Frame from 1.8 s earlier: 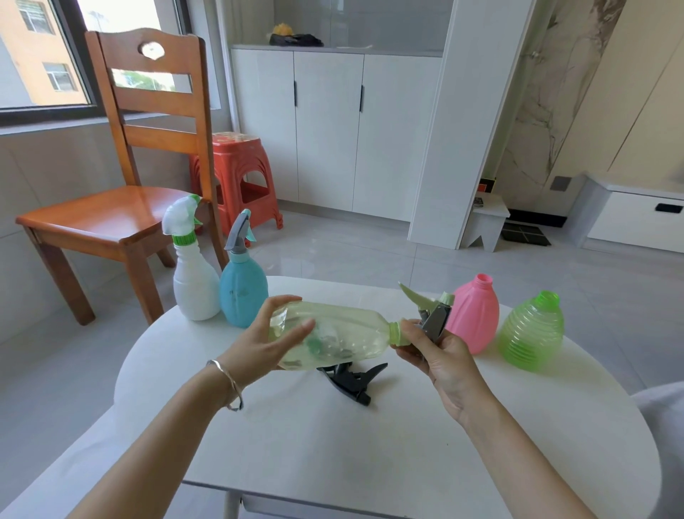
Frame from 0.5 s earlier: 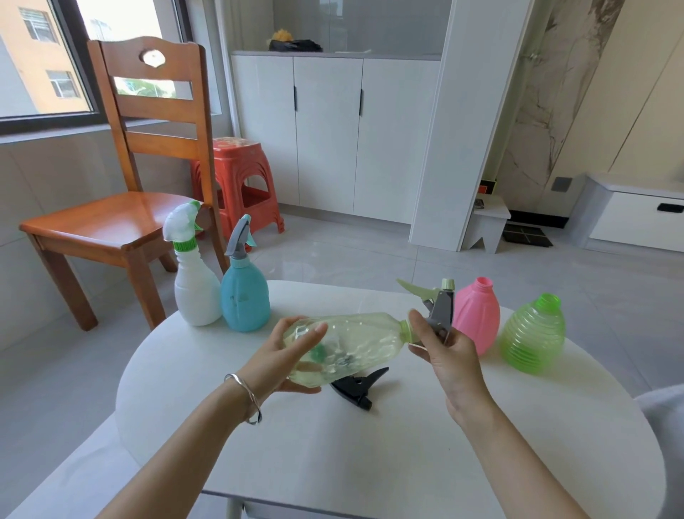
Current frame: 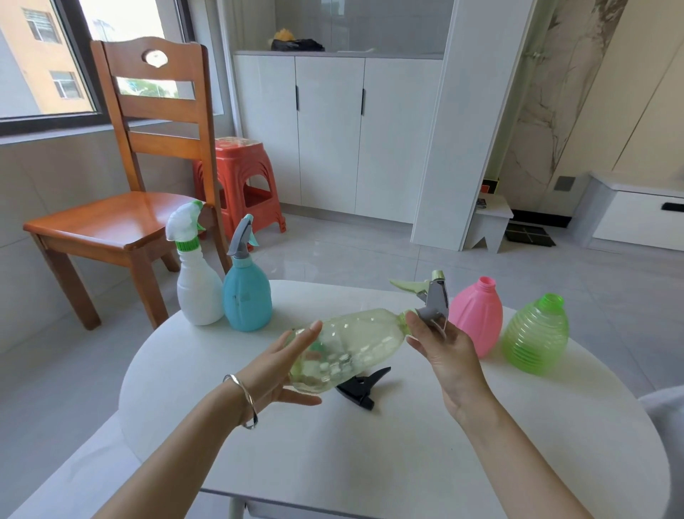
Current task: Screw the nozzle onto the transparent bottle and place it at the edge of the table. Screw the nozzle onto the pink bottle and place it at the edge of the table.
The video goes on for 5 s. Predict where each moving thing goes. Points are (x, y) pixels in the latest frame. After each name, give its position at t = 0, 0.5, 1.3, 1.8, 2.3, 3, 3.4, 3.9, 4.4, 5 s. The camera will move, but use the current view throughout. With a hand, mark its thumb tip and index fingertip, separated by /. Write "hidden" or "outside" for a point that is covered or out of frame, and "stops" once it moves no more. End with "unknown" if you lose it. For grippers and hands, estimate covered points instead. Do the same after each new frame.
transparent pale green bottle: (344, 348) (348, 360) (264, 332) (159, 322) (155, 330) (161, 323) stops
grey spray nozzle with pale green trigger: (433, 301) (420, 287) (314, 237) (165, 224) (157, 257) (159, 251) (144, 251) stops
pink bottle: (477, 316) (477, 316) (477, 316) (477, 316) (477, 316) (477, 316) (477, 316) (477, 316) (477, 316) (461, 322)
left hand: (327, 325)/(325, 333) (364, 385)/(350, 330) (275, 345)/(269, 298) (165, 336)/(158, 296) (162, 341)/(146, 302) (166, 337)/(146, 297) (155, 333)/(145, 321) (320, 339)/(302, 301) (380, 341)/(362, 304) (392, 350)/(373, 310)
right hand: (409, 319)/(406, 320) (396, 310)/(390, 307) (290, 257)/(290, 254) (153, 305)/(181, 277) (147, 327)/(172, 296) (156, 320)/(177, 291) (203, 317)/(217, 293) (378, 325)/(386, 298) (461, 315)/(517, 285) (445, 324)/(486, 304)

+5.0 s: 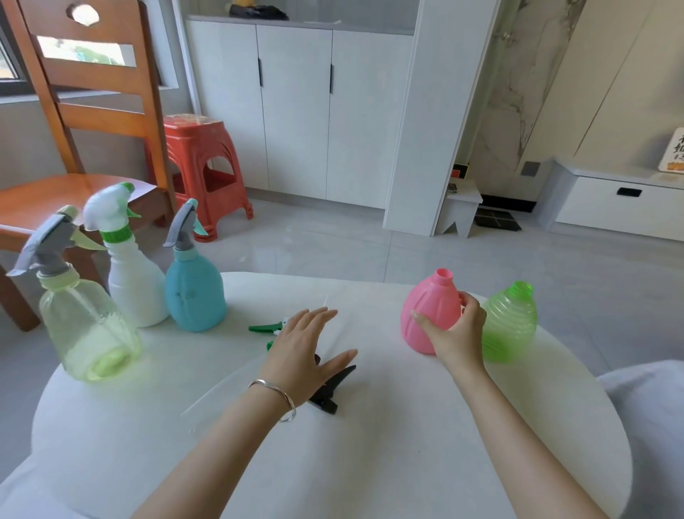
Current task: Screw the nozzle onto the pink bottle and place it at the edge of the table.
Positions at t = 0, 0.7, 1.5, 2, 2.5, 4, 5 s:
pink bottle: (431, 312) (314, 308) (248, 307) (266, 316) (271, 316) (310, 337) (314, 337)
black spray nozzle: (329, 390) (329, 390) (321, 354) (421, 292) (425, 287) (404, 299) (403, 301)
left hand: (356, 348)/(336, 304) (331, 352)/(296, 287) (266, 347)/(228, 287) (280, 355)/(246, 298) (284, 355)/(250, 300) (284, 329)/(299, 323) (286, 327)/(296, 307)
right hand: (413, 316)/(455, 293) (330, 323)/(343, 296) (317, 372)/(312, 339) (431, 289)/(420, 289) (438, 286)/(425, 283) (366, 309)/(366, 292) (370, 307)/(369, 291)

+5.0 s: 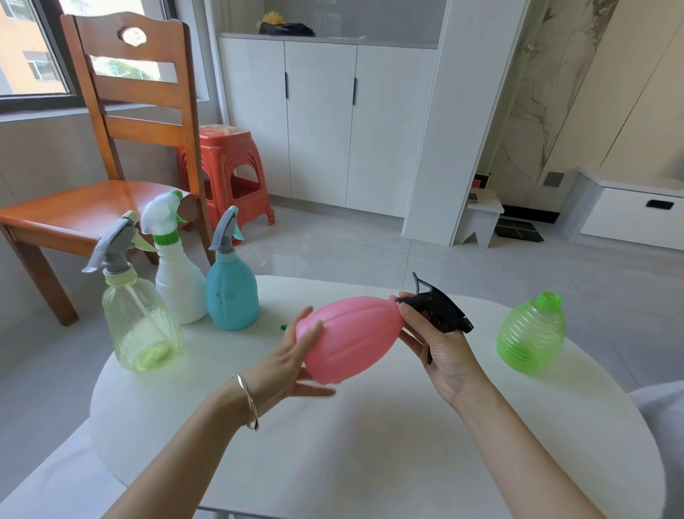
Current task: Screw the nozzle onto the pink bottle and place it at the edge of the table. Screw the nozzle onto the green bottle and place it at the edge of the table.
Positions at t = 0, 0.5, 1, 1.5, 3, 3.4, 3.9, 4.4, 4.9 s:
pink bottle: (348, 338) (350, 330) (353, 326) (321, 310) (203, 341) stops
black spray nozzle: (436, 306) (439, 300) (440, 296) (379, 271) (203, 274) (204, 275) (193, 273) stops
left hand: (325, 327)/(328, 310) (322, 322)/(328, 306) (334, 328)/(325, 302) (330, 351)/(286, 296) (157, 331)/(127, 301) (160, 331)/(128, 301) (143, 313)/(81, 267) (342, 351)/(313, 288) (419, 368)/(391, 307)
right hand: (402, 311)/(400, 296) (408, 305)/(404, 289) (408, 298)/(401, 289) (334, 298)/(324, 300) (185, 359)/(211, 303) (188, 362)/(212, 302) (223, 342)/(249, 285) (387, 337)/(410, 294) (518, 314)/(588, 285)

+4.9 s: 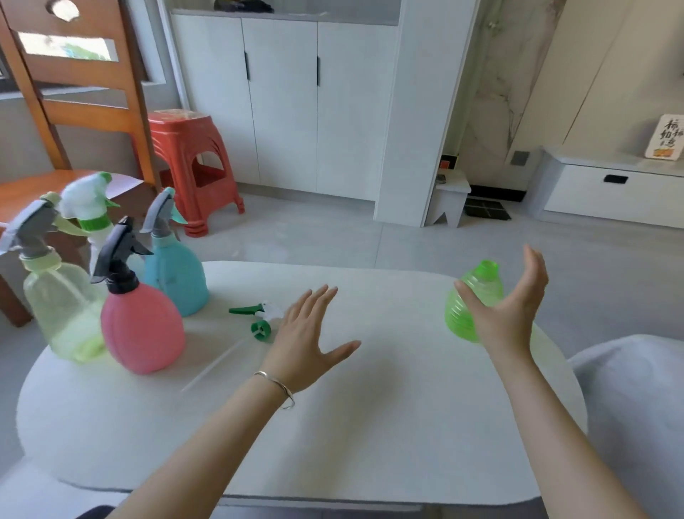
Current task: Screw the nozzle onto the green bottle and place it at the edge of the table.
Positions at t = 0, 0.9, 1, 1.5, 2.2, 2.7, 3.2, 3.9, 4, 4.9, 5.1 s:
green ribbed bottle: (472, 302) (361, 280) (329, 284) (228, 260) (231, 261) (260, 276) (264, 283) (287, 319) (290, 319) (291, 298) (293, 299)
white and green spray nozzle: (263, 318) (263, 318) (263, 318) (263, 318) (280, 329) (338, 347) (399, 288) (447, 258) (446, 258) (370, 250) (368, 248)
left hand: (359, 340)/(335, 283) (353, 333)/(315, 268) (340, 330)/(303, 266) (237, 295)/(203, 255) (238, 291)/(202, 259) (267, 308)/(235, 272) (272, 316)/(241, 278) (282, 357)/(266, 300) (284, 358)/(270, 300) (259, 289)/(274, 287) (253, 281)/(280, 298)
right hand: (457, 283)/(520, 251) (351, 279)/(373, 257) (318, 284)/(336, 261) (286, 307)/(277, 302) (275, 327)/(275, 339) (327, 361)/(345, 346) (389, 295)/(391, 295) (442, 267)/(437, 263) (441, 266)/(436, 263) (348, 276)/(346, 260) (344, 276)/(344, 257)

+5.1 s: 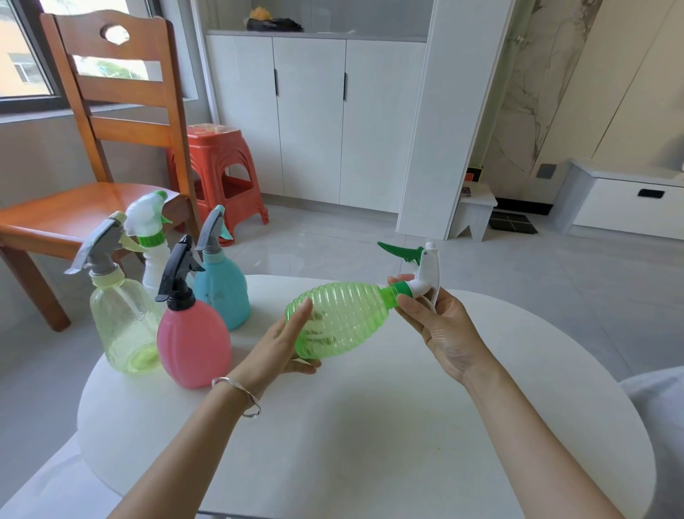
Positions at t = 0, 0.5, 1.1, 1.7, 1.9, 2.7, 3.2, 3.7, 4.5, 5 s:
green ribbed bottle: (338, 318) (338, 313) (342, 317) (350, 326) (351, 319) (355, 314) (349, 337) (150, 365) (114, 405) (120, 402)
white and green spray nozzle: (422, 271) (420, 278) (419, 287) (421, 294) (425, 291) (428, 279) (419, 279) (165, 257) (105, 332) (113, 326)
left hand: (310, 302)/(329, 317) (318, 305)/(327, 307) (333, 313)/(317, 287) (339, 332)/(322, 291) (340, 332)/(329, 300) (340, 319)/(334, 301) (369, 372)/(328, 298) (191, 405)/(149, 315) (131, 431)/(102, 368) (138, 425)/(103, 369)
right hand: (402, 300)/(399, 279) (393, 304)/(393, 289) (398, 303)/(392, 296) (396, 307)/(397, 307) (400, 299)/(397, 302) (405, 290)/(401, 284) (378, 308)/(386, 287) (149, 373)/(181, 306) (110, 427)/(137, 371) (117, 418)/(144, 363)

